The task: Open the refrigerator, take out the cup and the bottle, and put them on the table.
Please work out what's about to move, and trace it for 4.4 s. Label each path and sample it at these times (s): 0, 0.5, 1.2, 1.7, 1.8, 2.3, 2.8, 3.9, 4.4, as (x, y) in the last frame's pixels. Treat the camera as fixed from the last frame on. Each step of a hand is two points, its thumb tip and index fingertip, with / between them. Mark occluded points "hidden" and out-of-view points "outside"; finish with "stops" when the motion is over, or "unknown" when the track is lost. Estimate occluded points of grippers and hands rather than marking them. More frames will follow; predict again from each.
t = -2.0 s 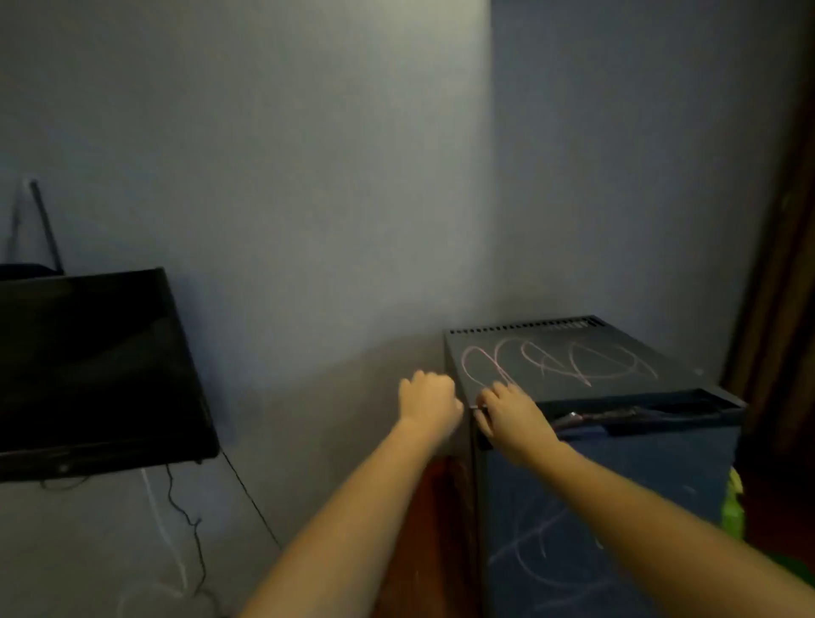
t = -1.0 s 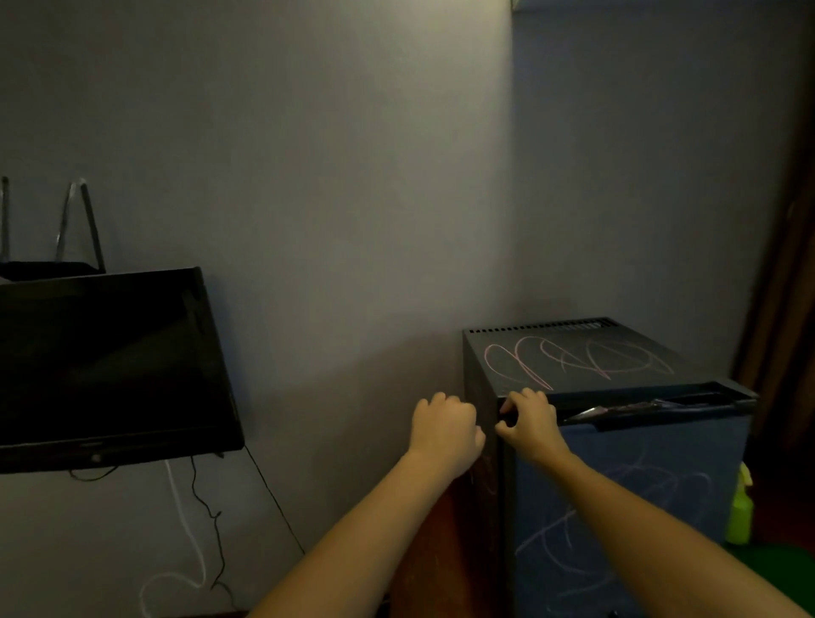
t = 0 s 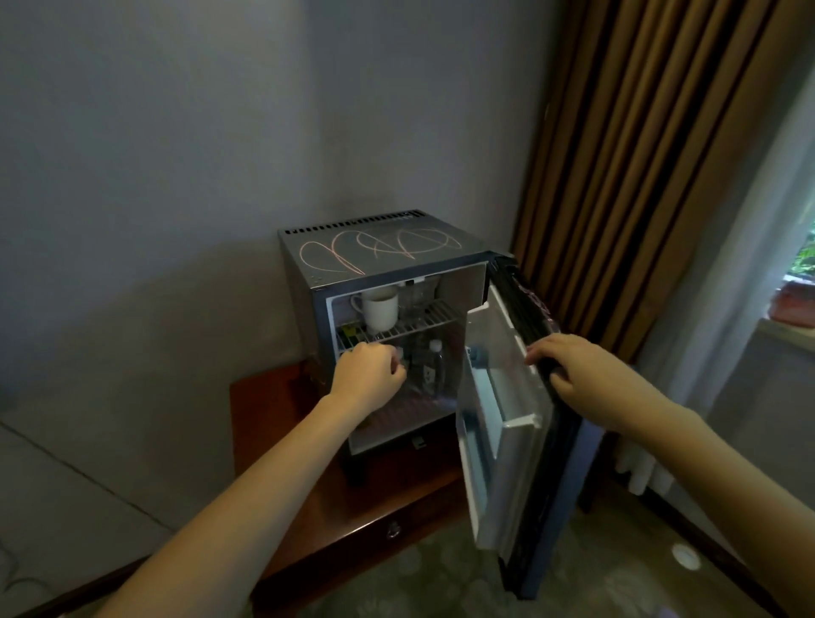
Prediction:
mini fridge door: (522, 427) (587, 422) (571, 347) (531, 314) stops
white mug: (379, 308) (379, 308) (379, 308) (379, 308) (379, 308) (379, 308) (380, 305) (269, 463) (235, 440)
clear drinking glass: (411, 297) (411, 297) (411, 297) (411, 297) (411, 297) (411, 297) (410, 298) (333, 432) (275, 410)
left hand: (402, 360)/(396, 368) (415, 369)/(409, 374) (409, 357)/(400, 365) (424, 376)/(422, 377) (424, 376)/(426, 379) (414, 343)/(388, 336) (396, 305)/(356, 298) (293, 454)/(238, 468) (258, 436)/(209, 439)
right hand: (539, 359)/(518, 343) (508, 396)/(508, 367) (523, 395)/(511, 361) (451, 384)/(447, 375) (445, 371)/(443, 361) (429, 331)/(437, 313) (397, 307)/(423, 280) (327, 464)/(330, 411) (267, 430)/(280, 391)

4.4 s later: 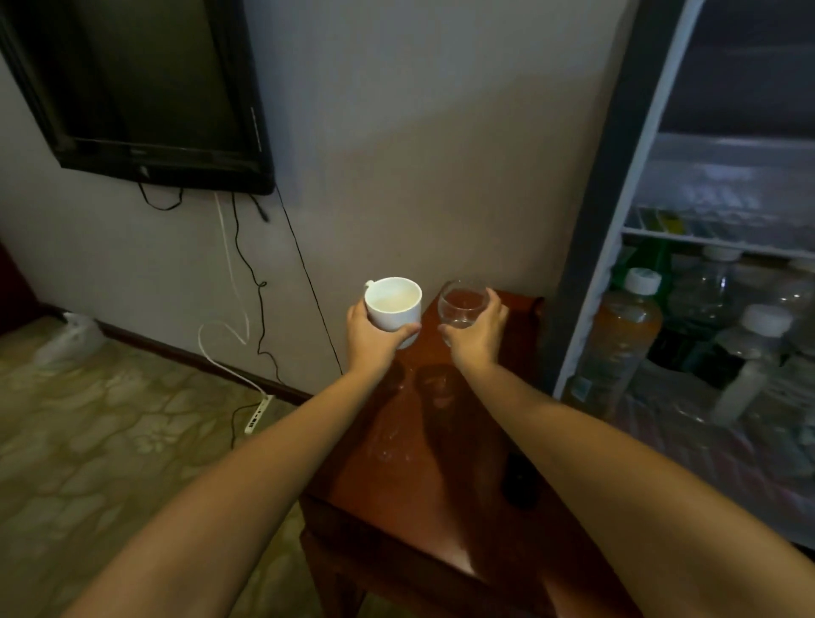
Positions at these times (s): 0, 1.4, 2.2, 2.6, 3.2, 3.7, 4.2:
white mug: (393, 310) (420, 323) stops
clear drinking glass: (462, 310) (461, 337) stops
orange drink bottle: (615, 344) (615, 344) (600, 335) (594, 335) (672, 371) (340, 599) outside
left hand: (421, 323)/(372, 290) (449, 373)/(440, 347) (674, 371)/(583, 347) (656, 361)/(579, 350) (747, 411)/(671, 378) outside outside
right hand: (437, 325)/(483, 289) (528, 436)/(524, 407) (789, 491)/(791, 484) (772, 494)/(772, 484) (721, 503)/(755, 431) outside/(369, 586) outside

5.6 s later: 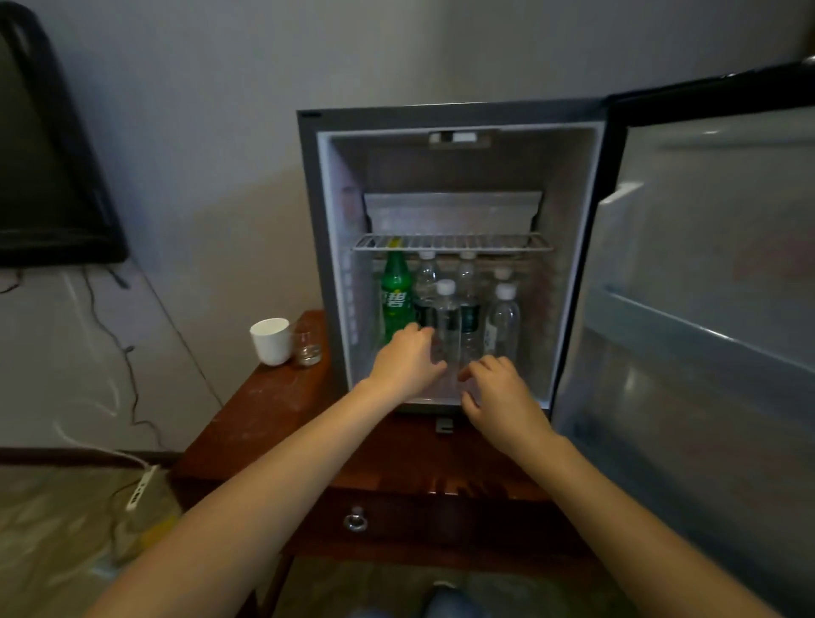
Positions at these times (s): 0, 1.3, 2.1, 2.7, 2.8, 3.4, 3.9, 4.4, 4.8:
small clear water bottle: (446, 326) (437, 327) (243, 400) (239, 377) (240, 368) (253, 346) stops
small white-label water bottle: (502, 329) (501, 338) (312, 396) (287, 370) (286, 363) (294, 342) stops
left hand: (443, 362)/(434, 341) (459, 333)/(442, 317) (269, 405)/(223, 380) (259, 376)/(224, 360) (260, 368)/(227, 353) (270, 348)/(241, 336) (274, 348)/(236, 336) (268, 383)/(260, 361) (336, 415)/(331, 402)
right hand: (464, 386)/(460, 373) (478, 339)/(510, 329) (281, 423)/(316, 373) (270, 386)/(292, 349) (272, 379)/(292, 345) (282, 358)/(309, 331) (288, 363)/(306, 340) (285, 383)/(284, 373) (375, 403)/(376, 393)

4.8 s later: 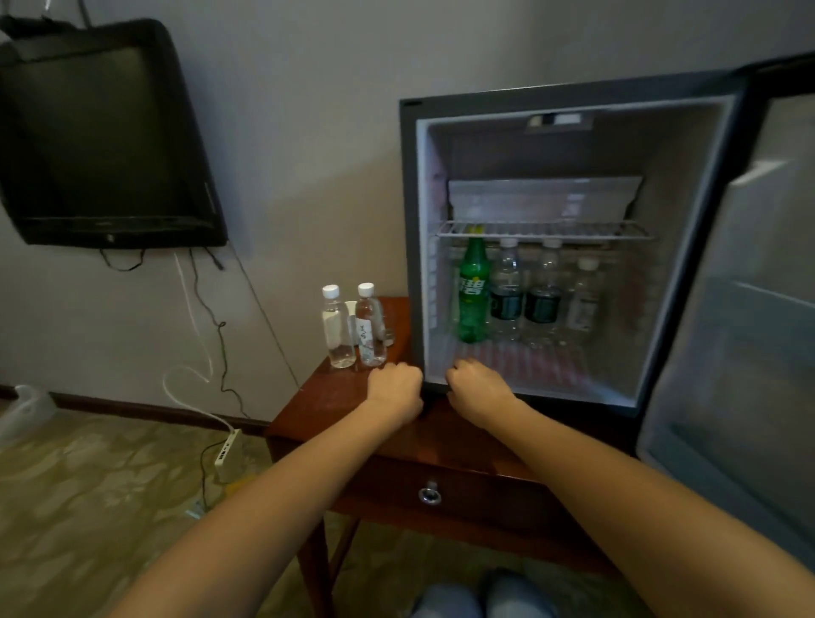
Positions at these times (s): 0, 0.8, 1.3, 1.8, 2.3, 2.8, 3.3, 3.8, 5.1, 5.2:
green Sprite bottle: (474, 287) (472, 283) (471, 285) (467, 289) (473, 318) (309, 361) (302, 338) (313, 329) stops
green-label water bottle: (507, 291) (507, 291) (505, 287) (502, 290) (515, 317) (385, 369) (371, 358) (352, 332) (347, 325) (347, 325)
left hand: (416, 392)/(411, 380) (492, 300)/(470, 302) (485, 305)/(460, 291) (480, 312)/(459, 297) (483, 363)/(457, 329) (337, 399)/(299, 372) (323, 367)/(290, 346) (331, 360)/(301, 337) (400, 385)/(399, 371) (432, 394)/(430, 387)
right hand: (454, 384)/(453, 376) (548, 364)/(545, 361) (499, 304)/(523, 281) (490, 307)/(513, 289) (488, 349)/(514, 322) (367, 397)/(390, 359) (357, 380)/(377, 345) (343, 350)/(366, 321) (431, 381)/(434, 368) (468, 387)/(471, 370)

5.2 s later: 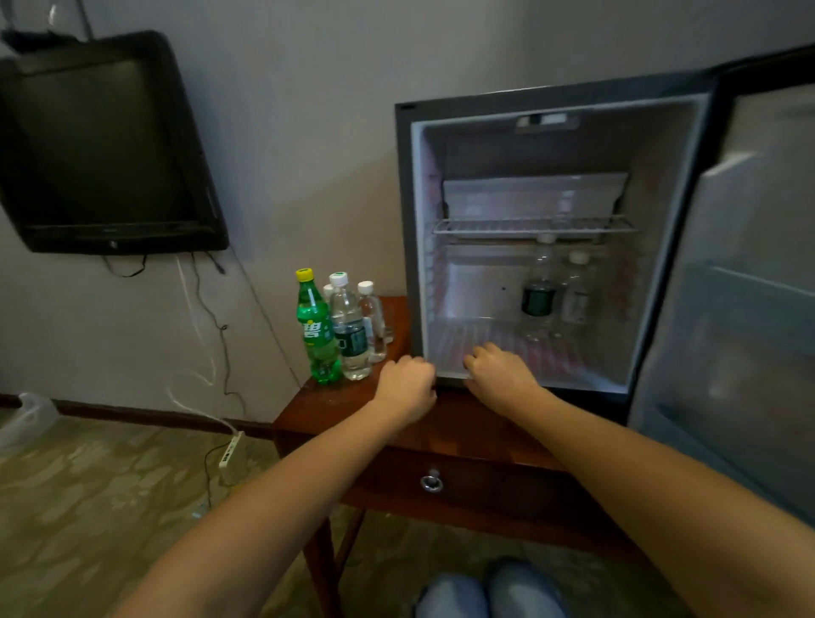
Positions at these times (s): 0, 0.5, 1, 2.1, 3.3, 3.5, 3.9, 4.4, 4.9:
green-label water bottle: (540, 288) (540, 288) (537, 291) (528, 291) (291, 371) (293, 365) (296, 354) (297, 351) (294, 347)
small white-label water bottle: (576, 292) (576, 292) (576, 292) (569, 297) (368, 374) (359, 373) (344, 364) (335, 354) (335, 357)
left hand: (431, 384)/(429, 378) (501, 343)/(503, 333) (552, 295)/(516, 288) (542, 305)/(521, 291) (313, 376)/(285, 367) (314, 371)/(286, 364) (313, 361)/(287, 354) (315, 360)/(290, 352) (317, 359)/(277, 333)
right hand: (465, 376)/(468, 361) (559, 356)/(557, 348) (551, 351)/(546, 346) (551, 303)/(577, 297) (353, 389)/(376, 361) (345, 386)/(369, 358) (335, 374)/(355, 351) (325, 365)/(348, 343) (352, 379)/(366, 356)

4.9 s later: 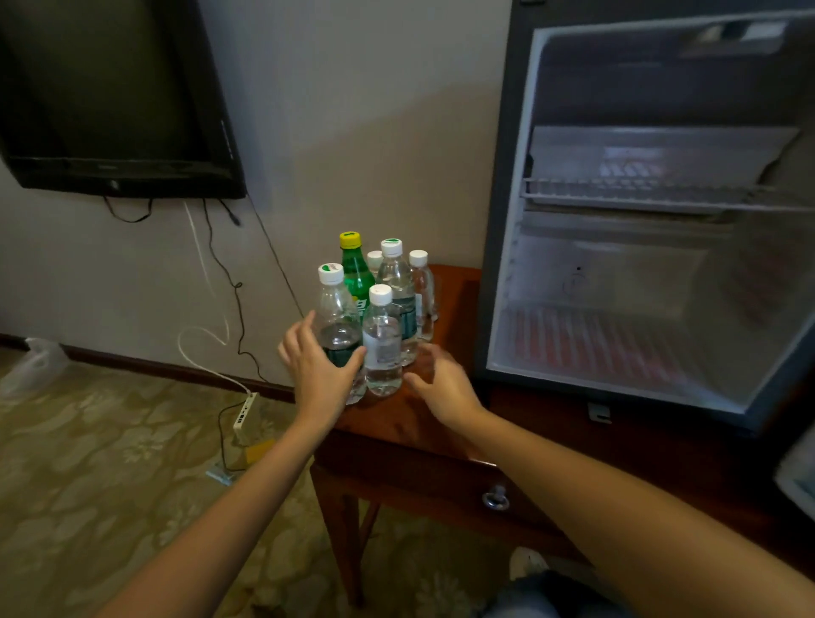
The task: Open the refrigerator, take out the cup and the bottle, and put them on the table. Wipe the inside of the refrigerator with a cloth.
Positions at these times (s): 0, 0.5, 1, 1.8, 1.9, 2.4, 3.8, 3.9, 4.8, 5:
mini fridge door: (800, 471) (800, 471) (800, 471) outside outside outside (673, 293) stops
left hand: (366, 349)/(317, 313) (674, 481)/(692, 442) outside outside outside outside/(760, 535) outside outside outside outside
right hand: (407, 375)/(420, 345) (660, 493)/(648, 465) outside outside unknown

